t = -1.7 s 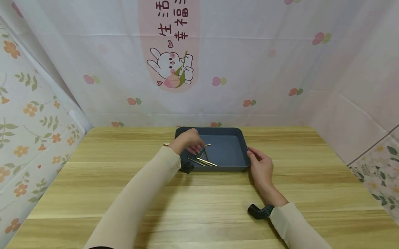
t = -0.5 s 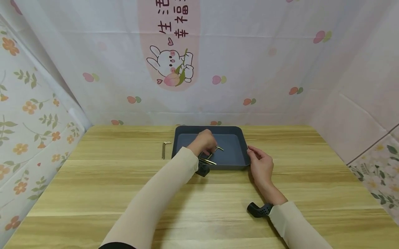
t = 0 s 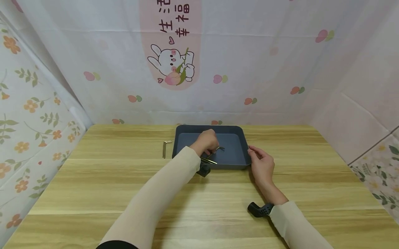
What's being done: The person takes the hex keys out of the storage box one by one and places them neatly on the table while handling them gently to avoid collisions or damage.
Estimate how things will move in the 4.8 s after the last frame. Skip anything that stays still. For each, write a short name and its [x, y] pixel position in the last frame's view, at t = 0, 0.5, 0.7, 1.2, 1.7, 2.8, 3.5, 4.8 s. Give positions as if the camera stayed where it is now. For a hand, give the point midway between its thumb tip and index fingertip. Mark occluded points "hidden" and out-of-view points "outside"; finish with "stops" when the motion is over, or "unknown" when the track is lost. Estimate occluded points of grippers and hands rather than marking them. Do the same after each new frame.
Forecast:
brass hex key: [212, 152] [211, 154] [212, 153] [213, 147] [206, 142] [173, 138] [162, 142] [162, 147]
left hand: [219, 149] [220, 147] [219, 147] [217, 145] [214, 137] [178, 133] [165, 136] [165, 143]

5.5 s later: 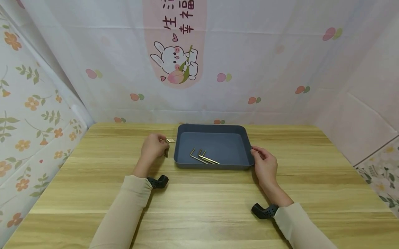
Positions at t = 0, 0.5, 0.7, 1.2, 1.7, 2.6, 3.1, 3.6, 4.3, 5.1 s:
brass hex key: [196, 158] [196, 158] [196, 158] [196, 158] [203, 157] [209, 149] [208, 149] [208, 149] [208, 141] [189, 133]
left hand: [168, 143] [169, 139] [174, 136] [194, 156] [203, 155] [211, 145] [209, 140] [211, 145] [212, 139] [194, 130]

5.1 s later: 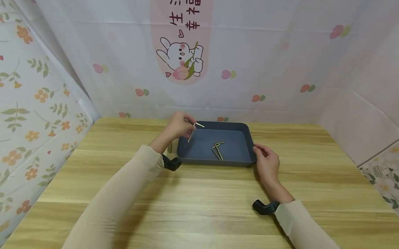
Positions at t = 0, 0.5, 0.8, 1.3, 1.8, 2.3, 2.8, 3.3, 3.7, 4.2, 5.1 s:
brass hex key: [193, 130] [191, 130] [185, 129] [170, 128] [166, 137] [166, 140] stops
left hand: [198, 127] [196, 125] [190, 123] [172, 123] [168, 131] [169, 133] [170, 134] [170, 136] [170, 136] [172, 133] [206, 136]

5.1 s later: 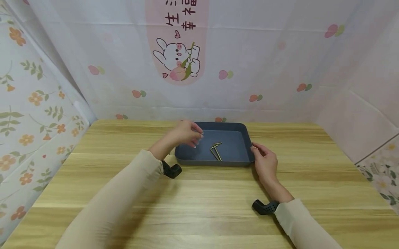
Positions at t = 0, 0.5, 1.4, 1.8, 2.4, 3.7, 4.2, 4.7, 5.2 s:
brass hex key: [216, 149] [216, 149] [218, 150] [220, 149] [219, 148] [207, 137] [187, 131] [169, 130] [164, 136]
left hand: [204, 136] [213, 145] [219, 147] [221, 148] [221, 145] [211, 135] [192, 128] [172, 125] [166, 129]

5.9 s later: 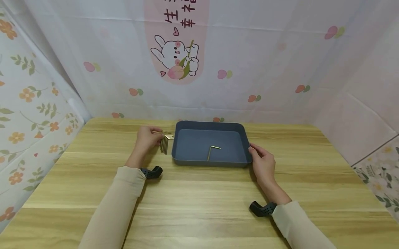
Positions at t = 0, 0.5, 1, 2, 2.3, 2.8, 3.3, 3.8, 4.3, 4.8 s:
left hand: [165, 133] [165, 136] [164, 136] [165, 127] [177, 123] [199, 141] [205, 139] [211, 145] [211, 146] [214, 148]

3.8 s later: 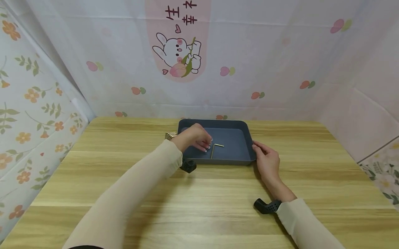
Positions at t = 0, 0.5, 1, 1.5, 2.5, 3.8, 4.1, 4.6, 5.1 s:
brass hex key: [213, 149] [213, 149] [212, 150] [212, 150] [207, 143] [162, 134] [163, 138] stops
left hand: [214, 143] [215, 144] [217, 146] [214, 143] [212, 139] [164, 128] [166, 132] [167, 134] [166, 135]

